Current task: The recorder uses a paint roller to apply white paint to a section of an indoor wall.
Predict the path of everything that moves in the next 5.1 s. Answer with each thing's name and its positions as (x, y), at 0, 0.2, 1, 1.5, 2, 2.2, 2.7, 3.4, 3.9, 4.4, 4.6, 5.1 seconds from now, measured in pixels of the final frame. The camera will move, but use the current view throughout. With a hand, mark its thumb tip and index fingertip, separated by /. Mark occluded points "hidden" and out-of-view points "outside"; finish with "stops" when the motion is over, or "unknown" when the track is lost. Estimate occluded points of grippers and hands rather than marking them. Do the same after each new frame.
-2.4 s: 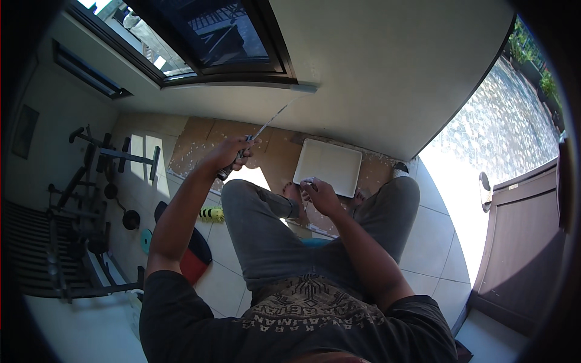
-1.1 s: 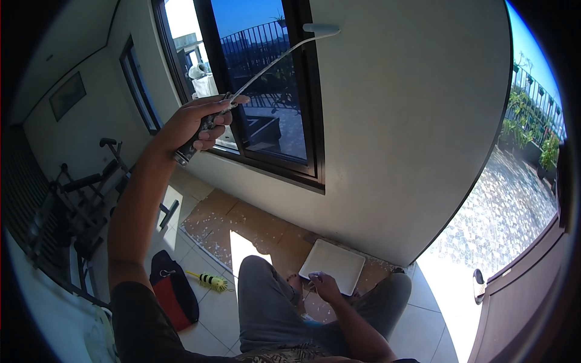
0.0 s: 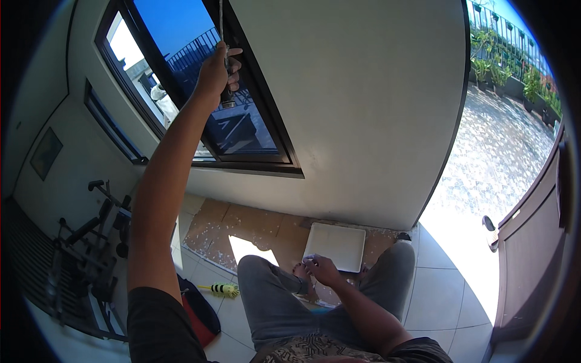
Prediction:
long-handled paint roller: (221, 23) (256, 81) (310, 199) (320, 223) (299, 194) (283, 141) (254, 51) (313, 206) (318, 230) (303, 220) (299, 214) (293, 183)
left hand: (224, 44)/(243, 53) (261, 120)/(275, 123) (308, 239)/(315, 239) (317, 257)/(320, 270) (293, 233)/(295, 247) (277, 185)/(278, 202) (259, 90)/(263, 115) (307, 248)/(309, 256) (308, 263)/(305, 263) (290, 256)/(289, 265) (285, 250)/(284, 264) (289, 225)/(290, 238)
right hand: (306, 261)/(306, 259) (305, 262)/(306, 261) (341, 246)/(337, 244) (329, 253)/(327, 257) (322, 253)/(316, 260) (323, 251)/(316, 258) (321, 254)/(315, 260) (331, 253)/(325, 256) stops

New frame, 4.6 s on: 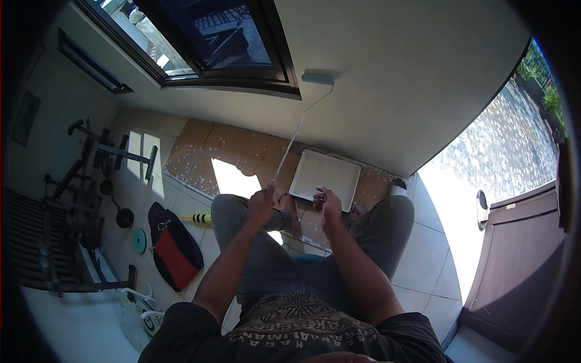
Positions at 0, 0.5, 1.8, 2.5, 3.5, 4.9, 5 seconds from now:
long-handled paint roller: (292, 141) (288, 103) (280, 157) (272, 113) (303, 168) (247, 139) (252, 142)
left hand: (273, 184)/(271, 199) (280, 154)/(279, 169) (270, 185)/(265, 200) (262, 163)/(260, 174) (291, 192)/(285, 203) (234, 164)/(224, 178) (237, 165)/(228, 179)

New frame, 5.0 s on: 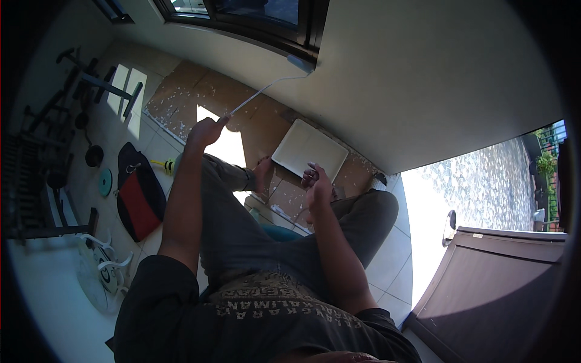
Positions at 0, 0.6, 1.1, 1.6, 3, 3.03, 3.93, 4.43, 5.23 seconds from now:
long-handled paint roller: (252, 97) (279, 128) (280, 122) (270, 117) (272, 120) (270, 119) (268, 120) (266, 118) (262, 118)
left hand: (230, 117)/(215, 129) (266, 145)/(261, 150) (280, 145)/(280, 144) (260, 139)/(261, 146) (260, 137)/(256, 150) (259, 135)/(255, 150) (259, 129)/(255, 148) (259, 128)/(256, 148) (253, 127)/(251, 148)
right hand: (318, 165)/(310, 164) (302, 175)/(297, 178) (292, 124)/(284, 133) (284, 109)/(278, 110) (283, 113)/(279, 114) (283, 113)/(278, 114) (277, 113)/(273, 116) (274, 112)/(272, 116) (272, 111)/(269, 114)

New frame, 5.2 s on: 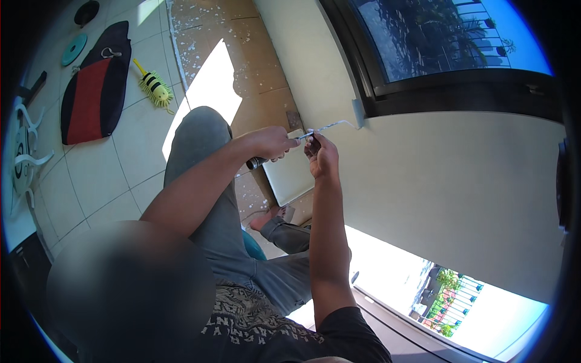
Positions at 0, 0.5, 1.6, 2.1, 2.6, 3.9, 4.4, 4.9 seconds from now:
long-handled paint roller: (309, 134) (308, 132) (305, 130) (309, 131) (302, 134) (300, 130) (304, 127) (296, 126)
left hand: (302, 141)/(281, 155) (304, 142)/(284, 148) (302, 138)/(283, 146) (302, 139)/(285, 145) (298, 141)/(281, 148) (299, 137)/(289, 140) (298, 130)/(285, 135) (294, 131)/(289, 132)
right hand: (317, 131)/(311, 131) (313, 129)/(307, 129) (314, 128)/(309, 126) (316, 128)/(313, 125) (307, 134)/(303, 131) (345, 272)/(335, 266) stops

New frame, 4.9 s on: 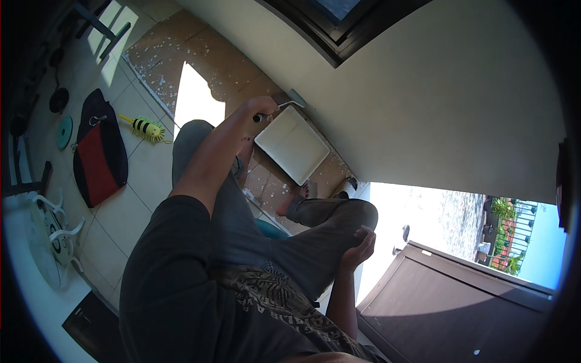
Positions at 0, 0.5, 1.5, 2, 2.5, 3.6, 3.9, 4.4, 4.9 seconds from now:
long-handled paint roller: (279, 106) (281, 104) (283, 105) (289, 115) (287, 108) (304, 174) (316, 178) (306, 187) (309, 177)
left hand: (278, 112)/(275, 115) (280, 104)/(274, 111) (283, 106)/(275, 116) (289, 118)/(288, 121) (286, 113)/(276, 121) (283, 204)/(278, 208) (290, 203)/(285, 210) (293, 214)/(279, 217) (301, 226)/(284, 222)
right hand: (374, 235)/(362, 229) (374, 234)/(362, 228) (374, 236)/(364, 231) (376, 239)/(366, 235) (374, 233)/(364, 231) (292, 195)/(279, 194) (300, 192)/(293, 193) (302, 193)/(301, 193) (308, 191)/(311, 192)

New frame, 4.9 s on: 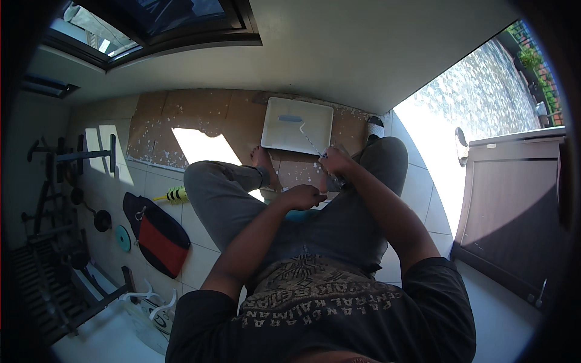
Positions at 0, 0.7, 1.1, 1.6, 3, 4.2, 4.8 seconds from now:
long-handled paint roller: (314, 147) (322, 134) (332, 129) (326, 128) (328, 141) (329, 126) (326, 123)
right hand: (321, 160)/(327, 158) (345, 144)/(345, 141) (365, 132)/(363, 128) (356, 130)/(356, 125) (342, 164)/(339, 168) (328, 141)/(326, 144) (326, 136)/(325, 138)

